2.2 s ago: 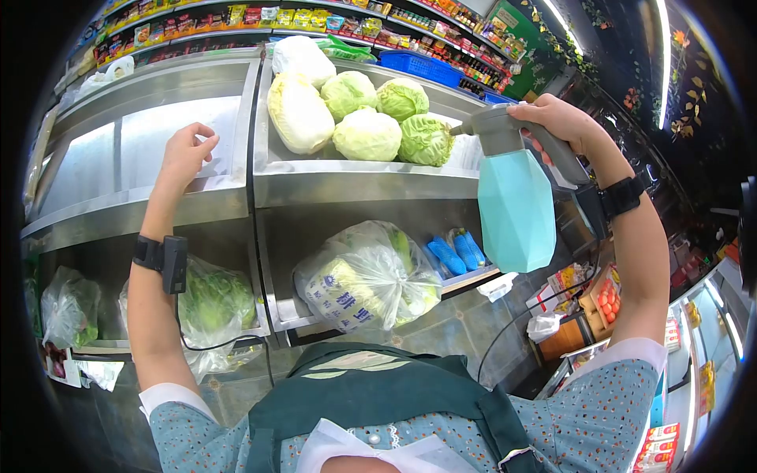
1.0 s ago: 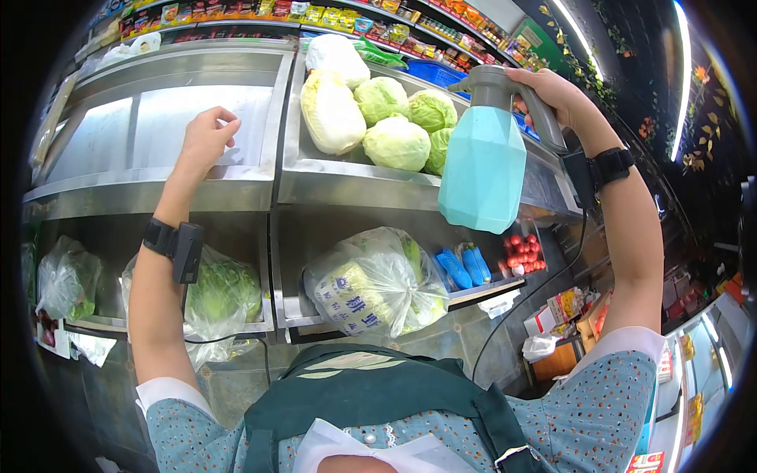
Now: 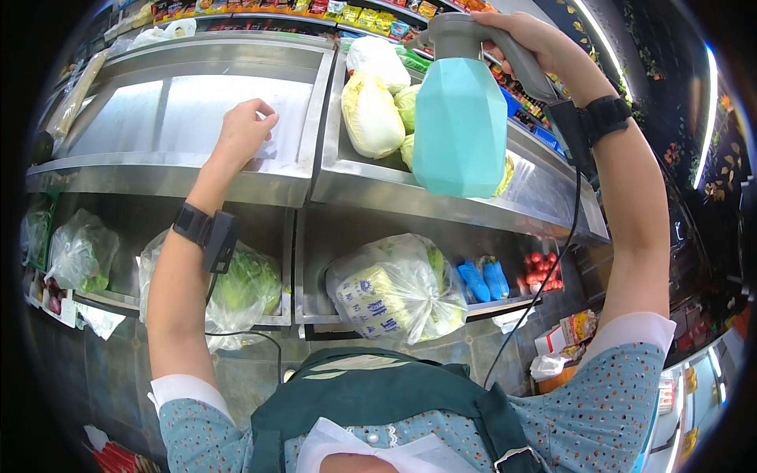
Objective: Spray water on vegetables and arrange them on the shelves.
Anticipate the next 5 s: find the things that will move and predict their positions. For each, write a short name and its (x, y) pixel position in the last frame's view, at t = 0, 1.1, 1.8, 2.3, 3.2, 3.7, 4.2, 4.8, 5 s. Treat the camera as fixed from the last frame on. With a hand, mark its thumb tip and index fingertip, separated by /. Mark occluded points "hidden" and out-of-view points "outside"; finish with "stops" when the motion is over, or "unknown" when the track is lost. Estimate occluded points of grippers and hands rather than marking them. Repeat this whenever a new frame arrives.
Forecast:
teal spray bottle: (460, 114) (552, 251) (568, 246) (574, 247) (551, 243) (520, 227) (445, 141) (489, 154) (509, 199)
round green cabbage: (505, 173) (505, 173) (508, 179) (503, 177) (488, 170) stops
left hand: (274, 114)/(270, 115) (283, 120)/(276, 119) (489, 186)/(522, 166) (506, 186)/(511, 164) (475, 136)/(507, 129) (334, 121)/(346, 91) (336, 133)/(349, 103) (343, 135)/(351, 106) (348, 133)/(351, 106)
right hand: (480, 16)/(478, 32) (575, 161)/(584, 189) (597, 193)/(593, 212) (595, 205)/(591, 221) (574, 197)/(571, 216) (550, 152)/(552, 177) (471, 35)/(478, 62) (508, 46)/(519, 72) (529, 88)/(537, 118)

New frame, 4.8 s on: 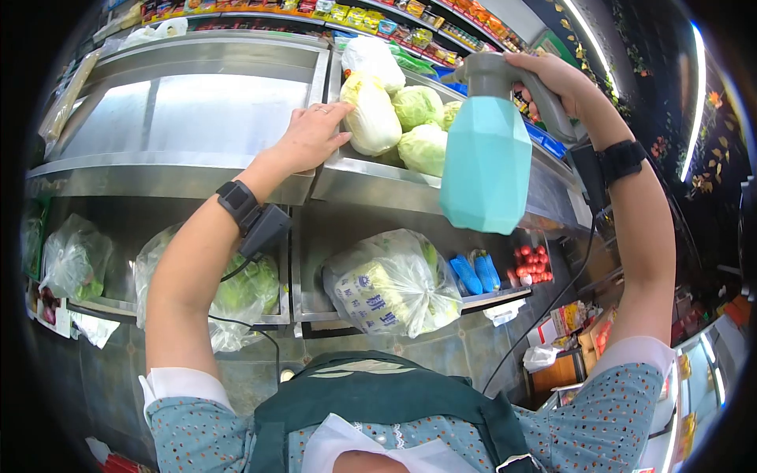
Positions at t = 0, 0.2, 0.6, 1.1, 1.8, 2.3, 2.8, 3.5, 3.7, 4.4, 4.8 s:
teal spray bottle: (486, 151) (506, 194) (516, 217) (536, 283) (393, 381) (370, 329) (361, 294) hidden hidden hidden hidden
clear bag with white radish and greens: (237, 290) (237, 290) (237, 290) (237, 290) (237, 290) (237, 290) (237, 290) (237, 290) (237, 290) (237, 290) (202, 289)
left hand: (344, 133)/(351, 105) (349, 131)/(352, 105) (346, 132)/(352, 105) (350, 206)/(366, 184) (320, 427)/(313, 413) (332, 459)/(324, 453) (347, 448)/(338, 442) (329, 456)/(319, 450) (303, 462)/(290, 456) (223, 378)/(206, 357) (146, 305)/(127, 291)
right hand: (506, 50)/(515, 74) (525, 90)/(532, 119) (582, 128)/(564, 157) (589, 233)/(574, 253) (409, 380)/(408, 376) (375, 327)/(376, 329) (365, 303)/(367, 296) (327, 390)/(326, 388) (304, 380)/(299, 375) (236, 352)/(223, 333) (231, 310)/(225, 292)

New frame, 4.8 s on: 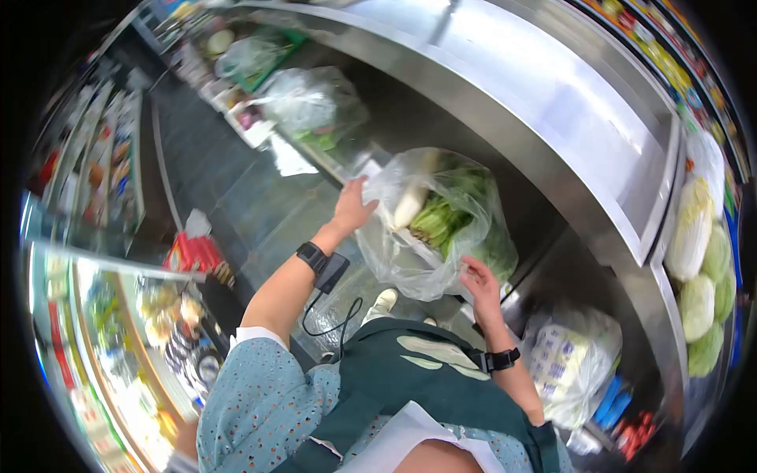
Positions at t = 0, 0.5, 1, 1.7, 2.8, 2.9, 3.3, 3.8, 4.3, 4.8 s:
knotted vegetable bag with blue print: (570, 364) (570, 364) (570, 364) (578, 366) (459, 384) (414, 365) (276, 316) (223, 262) (226, 197) (197, 166)
clear bag with white radish and greens: (435, 222) (458, 226) (448, 217) (367, 248) (283, 347) (276, 354) (244, 354) (224, 334) (216, 257) hidden
clear bag of green vegetables: (310, 104) (310, 104) (310, 104) (310, 104) (310, 104) (310, 104) (310, 104) (310, 104) (325, 83) (345, 89)
left hand: (376, 200)/(364, 173) (429, 221)/(447, 196) (444, 166)/(446, 168) (301, 234)/(304, 215) (244, 353)/(232, 312) (240, 374)/(240, 334) (252, 356)/(239, 305) (211, 294)/(214, 285) (187, 230)/(189, 223) (168, 176)/(172, 171)
right hand: (458, 275)/(464, 255) (437, 209)/(446, 187) (572, 344)/(581, 338) (575, 396)/(582, 391) (483, 406)/(491, 397) (432, 392)/(442, 383) (248, 337)/(253, 325) (202, 279)/(196, 276) (308, 78)/(323, 56) (340, 69)/(350, 59)

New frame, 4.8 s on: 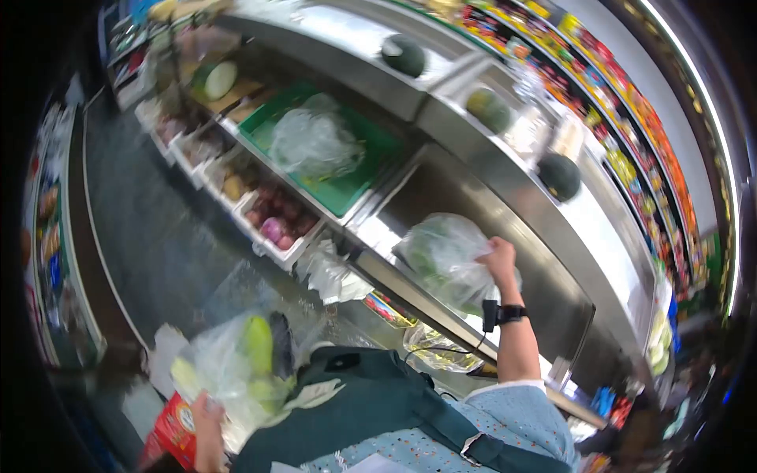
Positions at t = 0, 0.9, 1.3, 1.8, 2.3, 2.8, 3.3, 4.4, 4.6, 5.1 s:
knotted vegetable bag with blue print: (239, 367) (100, 261) (81, 230) (71, 172) (70, 140) (82, 107) (94, 94) (128, 82) (135, 91) (147, 109)
clear bag of green vegetables: (450, 260) (162, 170) (133, 144) (124, 94) (132, 100) (142, 105) (157, 109) (148, 125) stops
left hand: (219, 406)/(211, 390) (94, 298)/(93, 293) (74, 265)/(74, 263) (61, 198)/(62, 195) (62, 155)/(64, 154) (72, 118)/(74, 117) (85, 103)/(87, 102) (113, 78)/(117, 77) stops
right hand: (476, 255)/(488, 246) (158, 133)/(159, 124) (124, 112)/(126, 105) (118, 75)/(121, 69) (124, 78)/(127, 73) (135, 85)/(137, 82) (141, 95)/(148, 90) (126, 84)/(126, 85) (134, 95)/(134, 95) (140, 117)/(141, 117)

